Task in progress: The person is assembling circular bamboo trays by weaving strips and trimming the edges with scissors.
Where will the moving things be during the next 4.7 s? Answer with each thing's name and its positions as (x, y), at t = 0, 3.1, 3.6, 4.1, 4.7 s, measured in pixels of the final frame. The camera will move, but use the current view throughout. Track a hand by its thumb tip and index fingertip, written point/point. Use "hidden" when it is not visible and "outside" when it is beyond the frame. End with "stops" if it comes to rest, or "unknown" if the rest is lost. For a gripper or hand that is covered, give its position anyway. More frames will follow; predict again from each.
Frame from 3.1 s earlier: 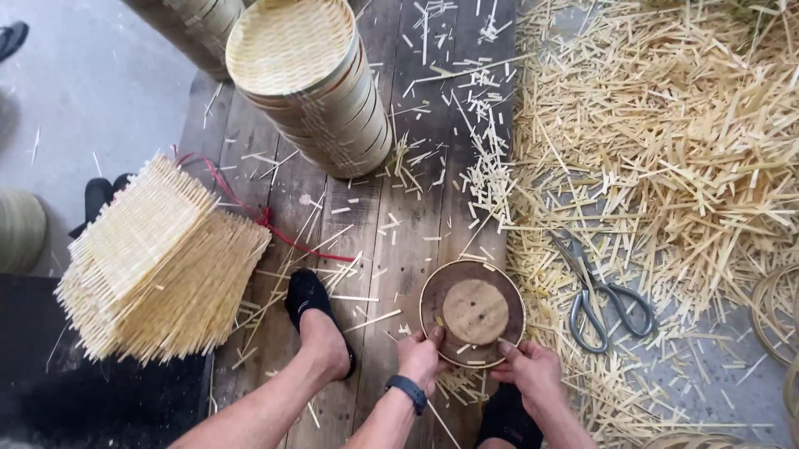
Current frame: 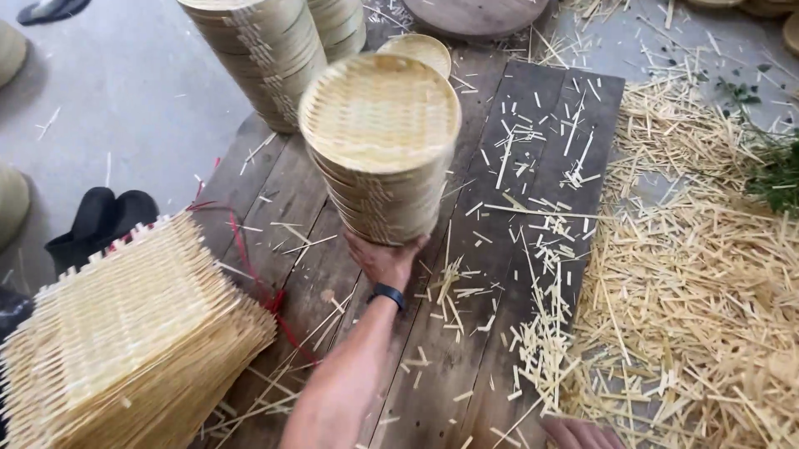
stack of round bamboo trays: (382, 156) (355, 55) stops
woven bamboo mat (tray base): hidden hidden hidden (425, 261) (481, 433)

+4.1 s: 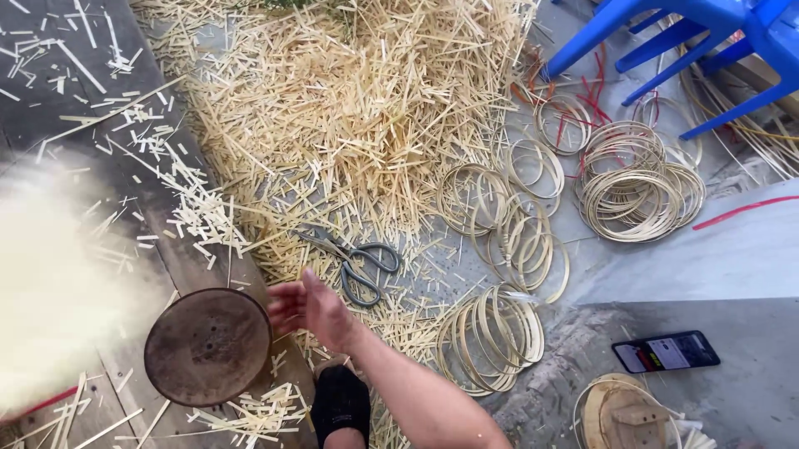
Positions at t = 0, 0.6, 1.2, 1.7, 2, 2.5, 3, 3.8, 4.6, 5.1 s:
woven bamboo mat (tray base): (62, 287) (199, 368) (184, 372) (178, 372) (187, 368) (197, 365) stops
thin bamboo hoop: hidden hidden hidden hidden hidden hidden hidden hidden (212, 388) (210, 356)
left hand: (87, 439)/(96, 399) (149, 392)/(144, 395) (147, 403)/(86, 408) (215, 414)/(218, 416) (216, 416)/(220, 416) (279, 422)/(279, 424) (315, 417)/(316, 416) (121, 349)/(172, 408) (75, 361)/(88, 390) (138, 381)/(135, 380)
right hand: (306, 274)/(274, 300) (269, 348)/(267, 338) (262, 348)/(276, 328) (252, 347)/(268, 327) (254, 347)/(271, 322) (470, 237)/(492, 209) (418, 302)/(419, 300) (197, 403)/(183, 397) (256, 287)/(257, 319) (263, 323)/(269, 315)

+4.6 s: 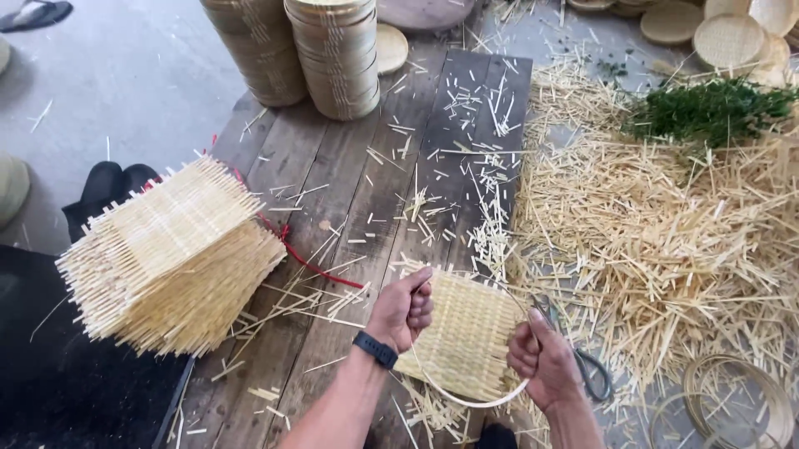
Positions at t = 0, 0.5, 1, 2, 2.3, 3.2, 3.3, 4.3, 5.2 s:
round wooden mold with knob: hidden hidden hidden hidden hidden hidden hidden (450, 318) (463, 330)
woven bamboo mat (tray base): (464, 334) (464, 334) (464, 334) (464, 334) (454, 331) (437, 315) (438, 322) (459, 317) (470, 327)
thin bamboo hoop: (469, 347) (444, 322) (440, 322) (441, 335) (447, 338) (435, 322) (436, 328) hidden hidden
large metal scissors: (579, 359) (579, 359) (579, 359) (579, 359) (579, 359) (579, 359) (579, 359) (546, 354) (528, 351)
left hand: (425, 266)/(419, 287) (400, 300)/(399, 297) (401, 298)/(395, 295) (422, 289)/(414, 285) (455, 287)/(456, 288) (448, 274)/(445, 282) (450, 274)/(447, 279) (471, 334)/(442, 282) (477, 358)/(472, 298)
right hand: (539, 307)/(522, 328) (490, 331)/(495, 329) (486, 332)/(493, 331) (481, 336)/(485, 349) (425, 371)/(420, 385) (463, 282)/(463, 292) (464, 285)/(460, 296) (543, 386)/(562, 372) (520, 363)/(543, 364)

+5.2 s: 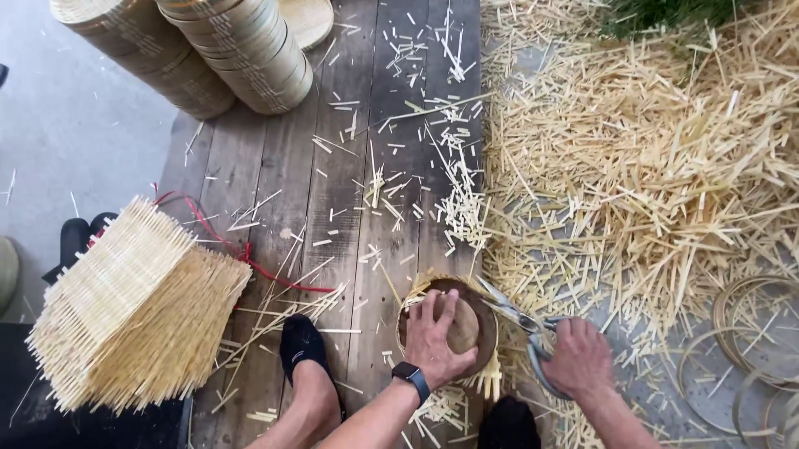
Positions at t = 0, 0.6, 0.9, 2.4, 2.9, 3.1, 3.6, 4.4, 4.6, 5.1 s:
round wooden mold with knob: (451, 327) (449, 325) (456, 327) (457, 329) (457, 330) (456, 327) (467, 339) (453, 350) (453, 351) (448, 340)
woven bamboo mat (tray base): (449, 327) (447, 325) (453, 327) (455, 327) (456, 328) (455, 327) (465, 339) (453, 347) (455, 349) (451, 340)
large metal scissors: (534, 331) (530, 327) (528, 322) (524, 317) (521, 316) (528, 319) (530, 325) (585, 311) stops
left hand: (473, 353)/(454, 291) (470, 367)/(468, 297) (476, 357)/(456, 290) (462, 367)/(469, 306) (468, 362)/(470, 301) (471, 359)/(474, 304) (459, 377)/(491, 335) (487, 307)/(477, 290) (487, 309)/(470, 293) (423, 303)/(415, 297)
right hand: (531, 344)/(559, 339) (547, 333)/(565, 334) (538, 331)/(561, 331) (531, 330)/(561, 325) (538, 331)/(557, 318) (542, 333)/(563, 319) (538, 341)/(571, 328) (500, 347)/(504, 342) (496, 343)/(496, 345) (493, 366)/(492, 366)

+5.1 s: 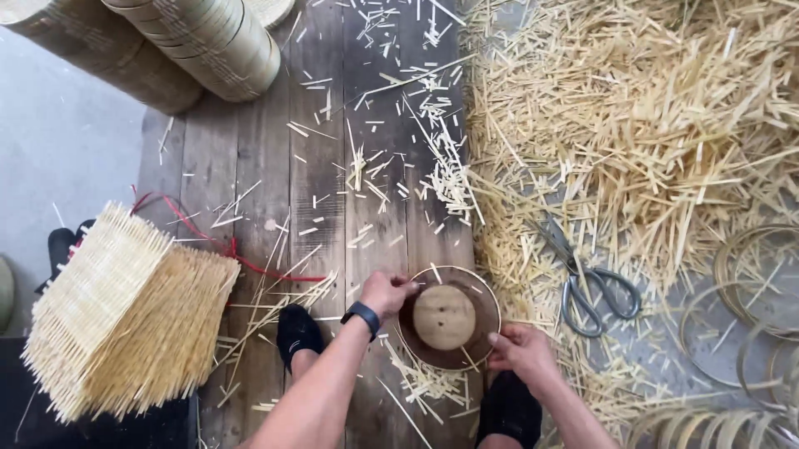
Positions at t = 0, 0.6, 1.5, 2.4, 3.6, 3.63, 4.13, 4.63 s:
round wooden mold with knob: (447, 318) (451, 313) (452, 314) (526, 327) (597, 337) (595, 333) (594, 324) (469, 293)
woven bamboo mat (tray base): (449, 318) (451, 315) (435, 294) (403, 306) (394, 280) (392, 267) (320, 146) (310, 155)
left hand: (418, 284)/(410, 279) (414, 318)/(420, 313) (407, 303)/(420, 293) (361, 275)/(364, 279) (396, 326)/(404, 309) (390, 315)/(400, 299) (332, 189)/(338, 179) (225, 264)/(180, 226)
right hand: (493, 340)/(493, 339) (492, 340)/(487, 342) (437, 338)/(481, 289) (546, 329)/(548, 303) (588, 339)/(629, 328) (590, 339)/(627, 328) (620, 320)/(619, 311) (503, 294)/(496, 284)

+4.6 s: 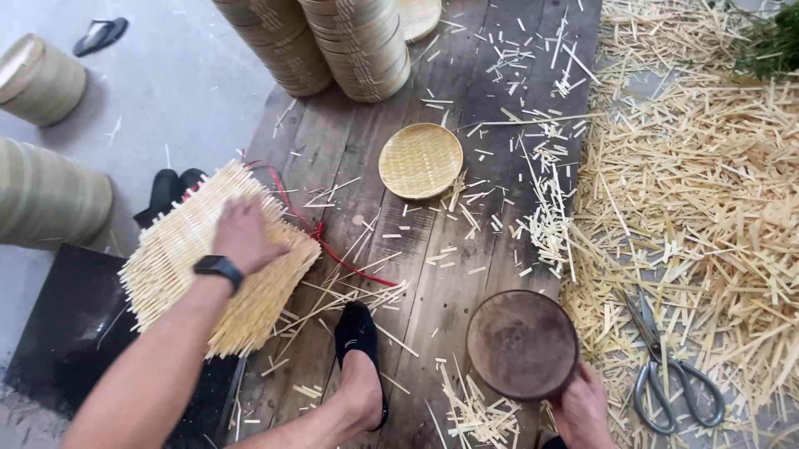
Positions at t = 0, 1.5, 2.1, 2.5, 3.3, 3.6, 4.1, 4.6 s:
round wooden mold with knob: (522, 345) (485, 332) (485, 332) hidden hidden hidden hidden hidden
square woven bamboo mat: (200, 243) (157, 289) (364, 324) (470, 341) (482, 346) (486, 355) stops
thin bamboo hoop: hidden hidden hidden hidden hidden hidden (623, 395) (496, 420)
left hand: (292, 246)/(260, 196) (260, 420)/(223, 352) unknown
right hand: (563, 361)/(555, 346) (544, 376)/(540, 378) unknown

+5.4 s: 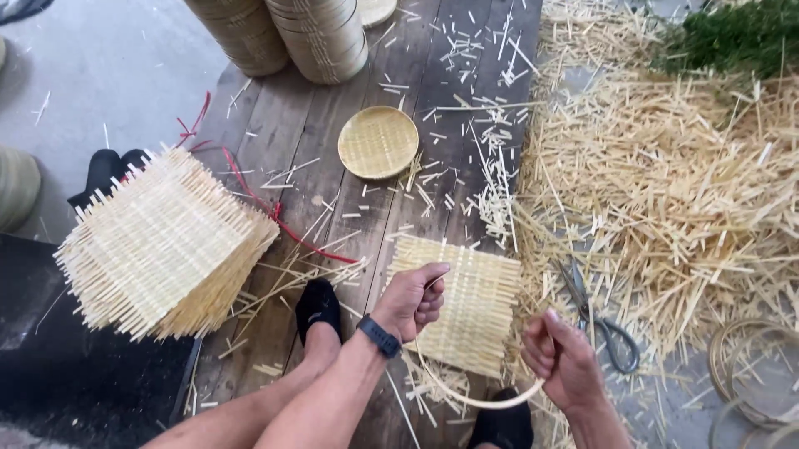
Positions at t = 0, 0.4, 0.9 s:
thin bamboo hoop: (481, 343) (471, 305) (450, 296)
left hand: (441, 272)/(433, 292) (407, 259)/(409, 261) (405, 276)/(407, 271)
right hand: (559, 320)/(538, 335) (534, 322)/(535, 318) (497, 310)/(501, 309)

